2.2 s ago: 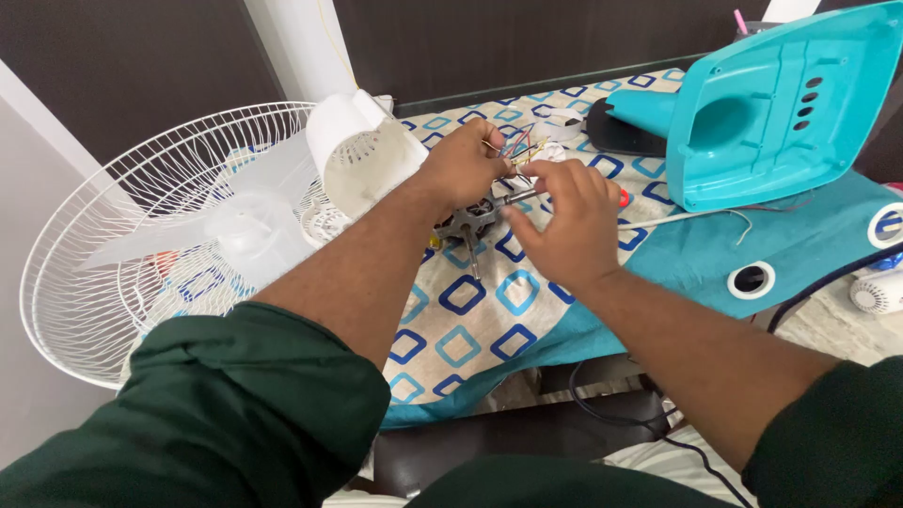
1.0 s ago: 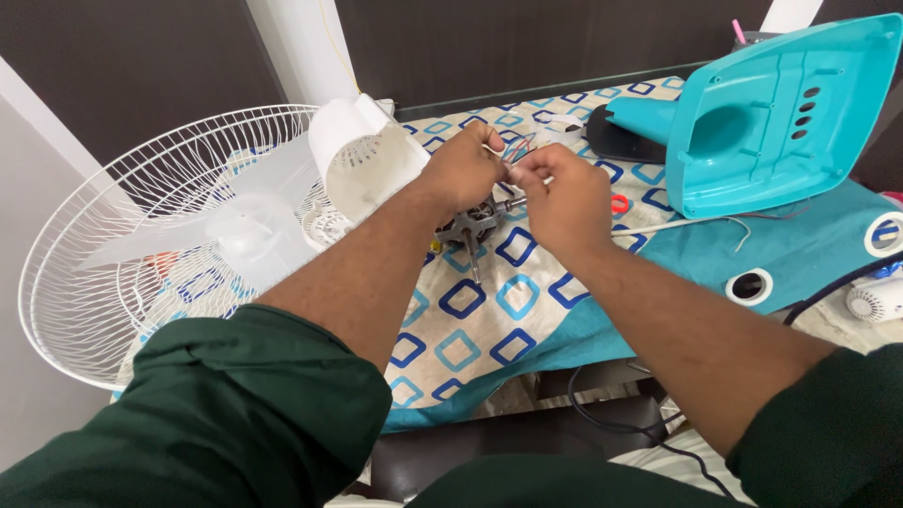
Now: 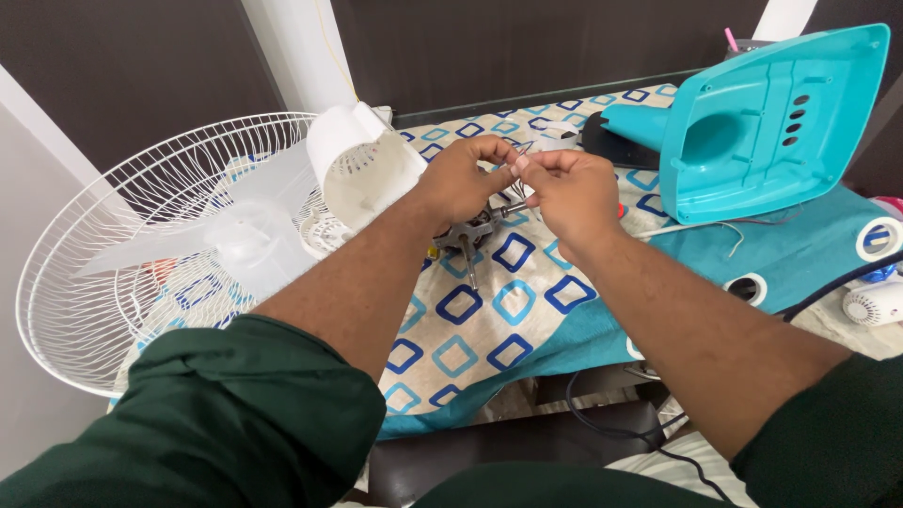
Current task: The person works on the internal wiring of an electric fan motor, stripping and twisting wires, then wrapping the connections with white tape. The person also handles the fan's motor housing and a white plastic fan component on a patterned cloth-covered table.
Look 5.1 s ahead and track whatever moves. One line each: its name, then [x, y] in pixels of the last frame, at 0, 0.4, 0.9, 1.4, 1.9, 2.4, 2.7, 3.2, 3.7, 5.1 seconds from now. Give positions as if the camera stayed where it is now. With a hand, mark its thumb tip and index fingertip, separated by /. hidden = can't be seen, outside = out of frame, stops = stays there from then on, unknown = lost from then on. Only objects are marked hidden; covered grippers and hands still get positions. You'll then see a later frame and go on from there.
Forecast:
right hand: [518, 166]/[519, 166] [523, 170]/[519, 166] [523, 168]/[519, 162] [522, 169]/[517, 162] [530, 166]/[528, 153] [524, 155]/[522, 169] [525, 150]/[535, 159] [532, 128]/[549, 167] [524, 155]/[536, 162] [521, 153]/[539, 162]

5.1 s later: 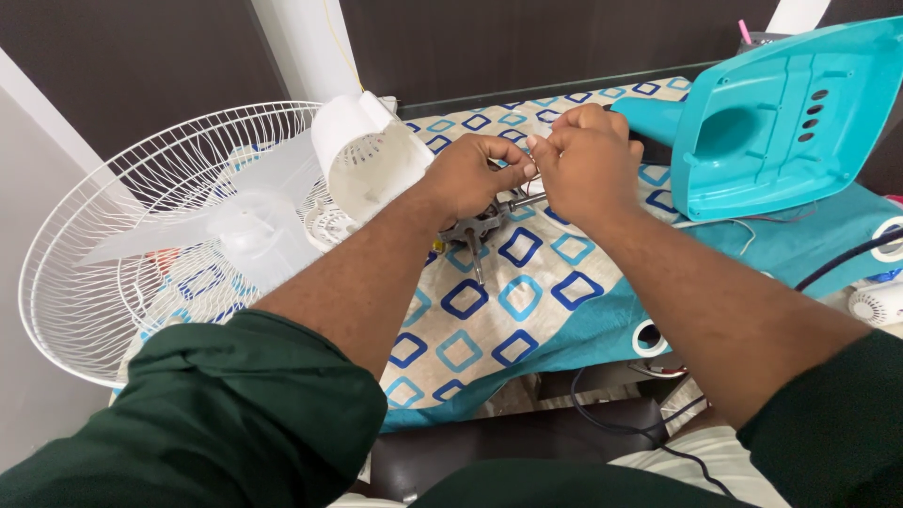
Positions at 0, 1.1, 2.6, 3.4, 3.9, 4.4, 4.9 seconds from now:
left hand: [536, 172]/[531, 179] [499, 164]/[510, 141] [506, 163]/[513, 149] [502, 157]/[515, 152] stops
right hand: [530, 146]/[548, 155] [580, 169]/[557, 187] [509, 198]/[530, 180] [528, 167]/[535, 157] [537, 164]/[545, 151] [535, 171]/[541, 158] [519, 164]/[534, 153]

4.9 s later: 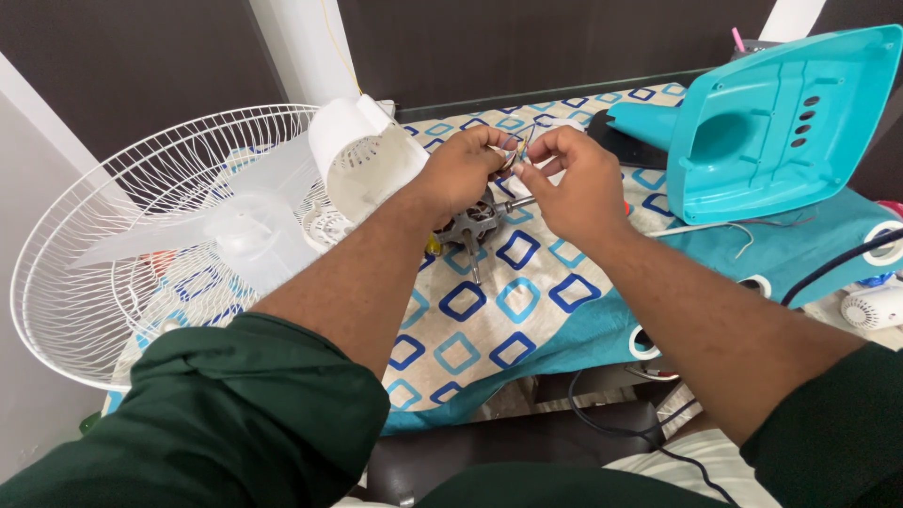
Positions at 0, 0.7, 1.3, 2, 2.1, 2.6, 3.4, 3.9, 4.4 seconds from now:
left hand: [504, 155]/[516, 151] [506, 155]/[516, 147] [508, 159]/[516, 145] [507, 163]/[517, 149] [508, 162]/[516, 148] [515, 161]/[516, 148] [512, 162]/[505, 143] [521, 158]/[524, 163] [523, 167]/[522, 172]
right hand: [516, 168]/[531, 157] [528, 160]/[532, 157] [533, 170]/[529, 165] [520, 177]/[522, 170] [523, 173]/[528, 168] [535, 158]/[531, 153] [530, 157]/[528, 161] [522, 159]/[519, 159] [522, 157]/[518, 157]

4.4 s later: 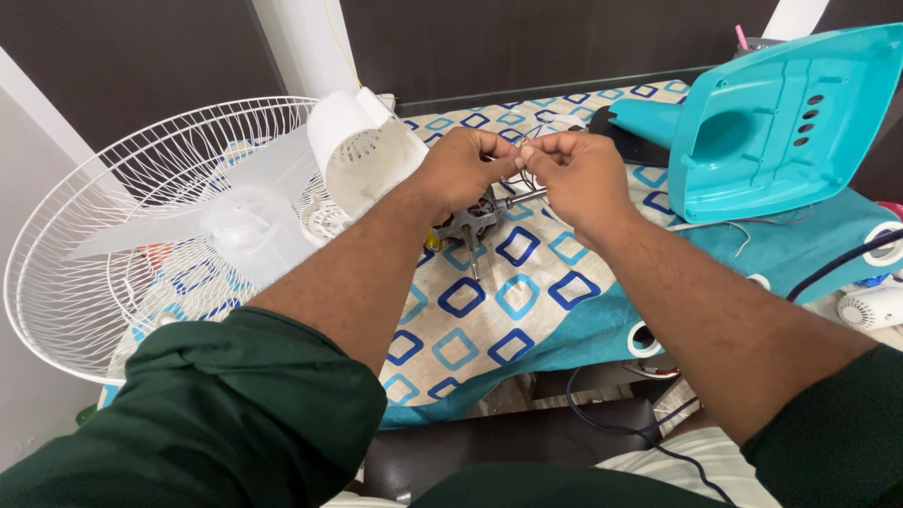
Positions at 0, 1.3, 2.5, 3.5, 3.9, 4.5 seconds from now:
right hand: [524, 153]/[519, 153] [527, 162]/[520, 156] [529, 155]/[522, 165] [536, 160]/[528, 149] [540, 156]/[539, 151] [537, 163]/[537, 153]

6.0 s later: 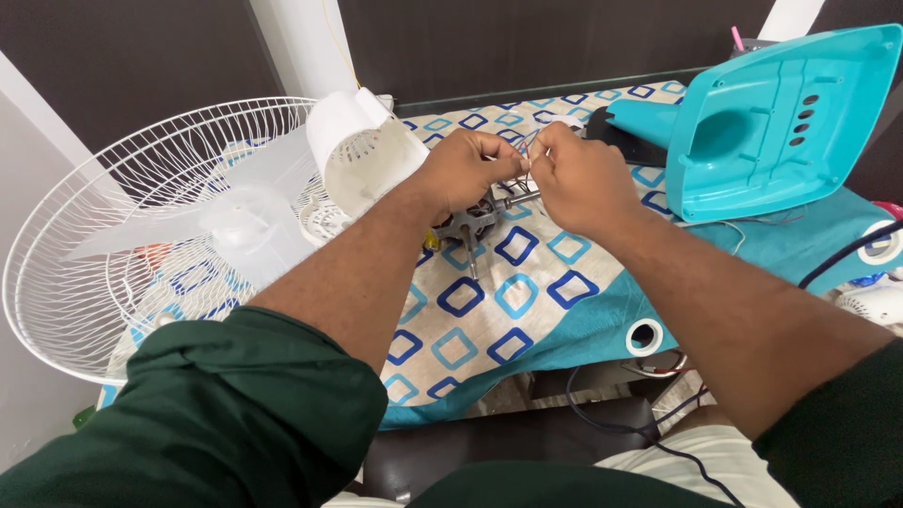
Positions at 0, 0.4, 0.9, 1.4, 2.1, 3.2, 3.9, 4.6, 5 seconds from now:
left hand: [525, 167]/[522, 178] [523, 166]/[518, 180] [522, 164]/[523, 180] [532, 166]/[526, 175] [532, 163]/[525, 174] [534, 170]/[526, 179] [533, 175]/[526, 182] [518, 150]/[516, 162] [514, 145]/[517, 161]
right hand: [537, 155]/[541, 156] [536, 164]/[533, 151] [536, 166]/[534, 151] [536, 164]/[537, 162] [532, 160]/[538, 166] [546, 141]/[554, 145] [528, 150]/[538, 161] [567, 140]/[551, 152] [559, 128]/[519, 140]

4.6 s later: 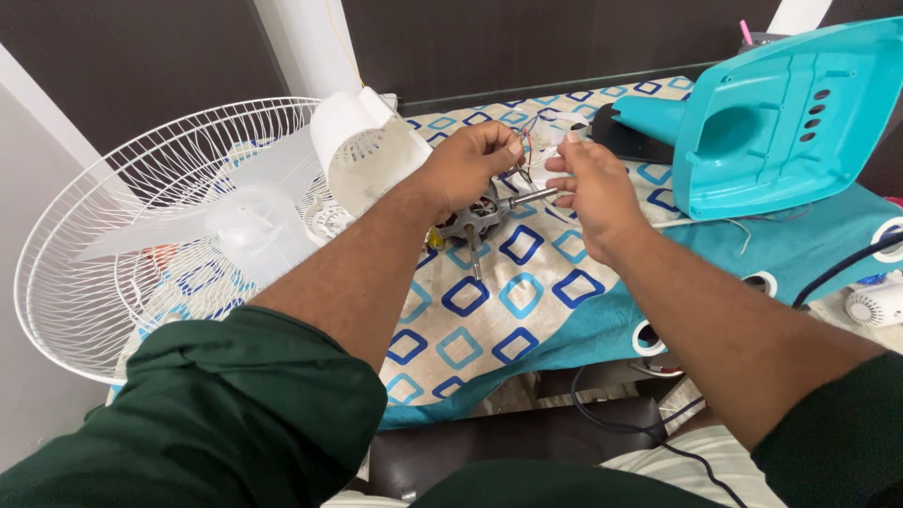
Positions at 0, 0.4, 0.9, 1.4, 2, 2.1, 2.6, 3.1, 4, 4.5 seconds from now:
left hand: [522, 148]/[520, 161] [518, 144]/[521, 159] [520, 144]/[521, 160] [526, 148]/[527, 154] [525, 156]/[529, 138] [518, 151]/[531, 145] [523, 159]/[534, 160] [534, 164]/[536, 162] [534, 161]/[529, 173] [531, 161]/[531, 173]
right hand: [571, 138]/[555, 151] [563, 126]/[523, 138] [538, 142]/[521, 147] [554, 152]/[548, 157] [547, 175]/[542, 175] [539, 172]/[535, 173] [533, 167]/[530, 165] [536, 163]/[535, 160] [538, 162]/[536, 155] [545, 160]/[544, 145]

